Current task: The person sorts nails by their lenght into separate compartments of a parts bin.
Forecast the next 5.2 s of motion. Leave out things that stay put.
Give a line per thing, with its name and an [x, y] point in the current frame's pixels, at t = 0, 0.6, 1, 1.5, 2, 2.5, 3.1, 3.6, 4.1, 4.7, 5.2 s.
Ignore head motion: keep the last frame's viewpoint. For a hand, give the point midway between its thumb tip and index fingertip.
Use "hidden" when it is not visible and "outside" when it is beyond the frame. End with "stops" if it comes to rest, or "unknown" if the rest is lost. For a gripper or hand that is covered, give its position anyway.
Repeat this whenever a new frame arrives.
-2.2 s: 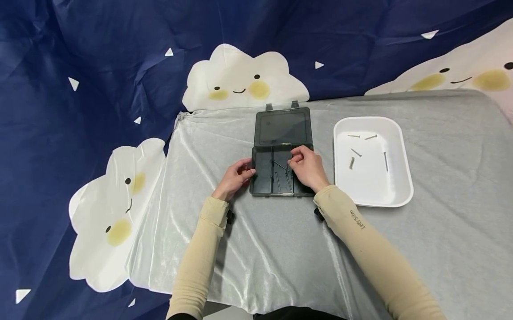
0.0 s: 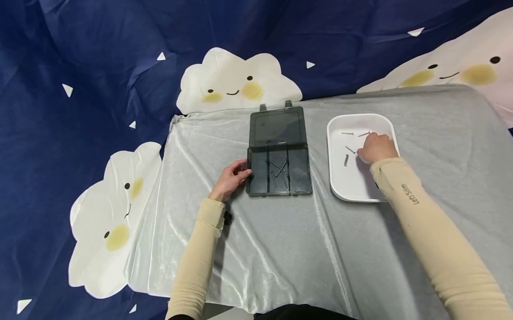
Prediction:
long dark nail: hidden hidden [361, 155] [359, 157] [359, 155] [360, 150] [361, 143] [353, 136] [331, 130] [299, 142] [288, 153]
right hand: [372, 148] [373, 154] [371, 158] [368, 163] [366, 162] [367, 155] [365, 146] [357, 138] [336, 133] [303, 145] [294, 151]

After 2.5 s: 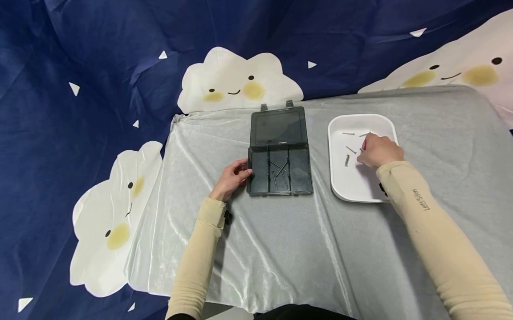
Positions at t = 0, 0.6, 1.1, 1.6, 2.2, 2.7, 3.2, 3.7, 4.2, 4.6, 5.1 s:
long dark nail: [362, 150] [362, 144] [354, 136] [332, 130] [300, 142] [289, 153] [285, 162] [283, 165] stops
right hand: [368, 156] [366, 146] [358, 138] [337, 133] [304, 145] [295, 151] [291, 156] [290, 157] [296, 150] [316, 138] [351, 130]

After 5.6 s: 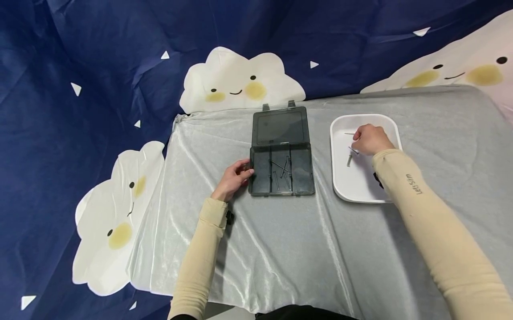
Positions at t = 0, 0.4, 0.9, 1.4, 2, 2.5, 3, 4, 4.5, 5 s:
short silver nail: [353, 149] [352, 149] [351, 149] [351, 149] [352, 149] [354, 143] [349, 132] [329, 131] [316, 139] [305, 145]
right hand: [362, 143] [360, 147] [361, 149] [360, 150] [360, 149] [361, 145] [356, 134] [337, 133] [323, 139] [312, 145]

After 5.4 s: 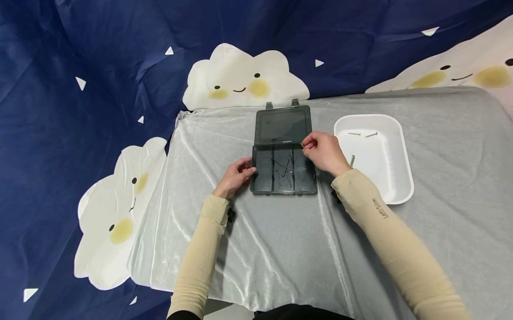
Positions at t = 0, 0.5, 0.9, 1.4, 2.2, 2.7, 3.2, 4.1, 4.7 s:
right hand: [311, 147] [310, 151] [312, 153] [310, 149] [336, 126] [354, 133] [361, 152] [361, 159] [359, 159]

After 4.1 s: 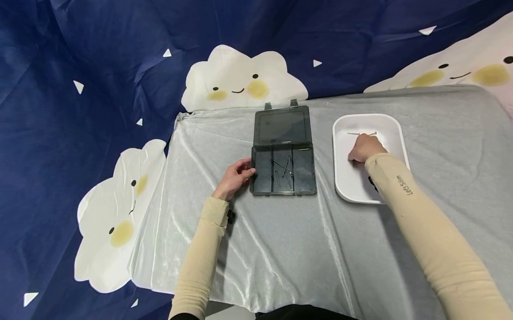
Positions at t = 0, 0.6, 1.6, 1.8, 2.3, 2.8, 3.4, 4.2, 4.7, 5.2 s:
short silver nail: [352, 161] [351, 161] [352, 151] [353, 148] [354, 139] [350, 134] [338, 134] [322, 142] [312, 145] [303, 150]
right hand: [360, 159] [358, 158] [360, 149] [360, 145] [360, 137] [357, 133] [346, 133] [329, 143] [320, 146] [310, 149]

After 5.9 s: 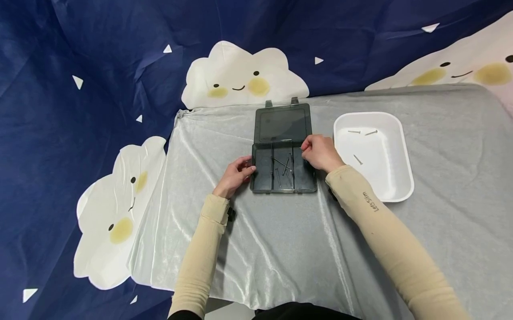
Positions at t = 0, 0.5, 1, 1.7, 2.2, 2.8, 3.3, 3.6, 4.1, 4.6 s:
short silver nail: [302, 153] [298, 166] stops
short silver nail: [354, 132] [354, 132] [354, 132] [354, 132] [354, 132] [354, 132] [352, 132] [352, 132] [353, 136] [351, 142]
right hand: [311, 151] [311, 150] [317, 142] [354, 140] [367, 141] [363, 132] [358, 137] [358, 137] [359, 142] [359, 145]

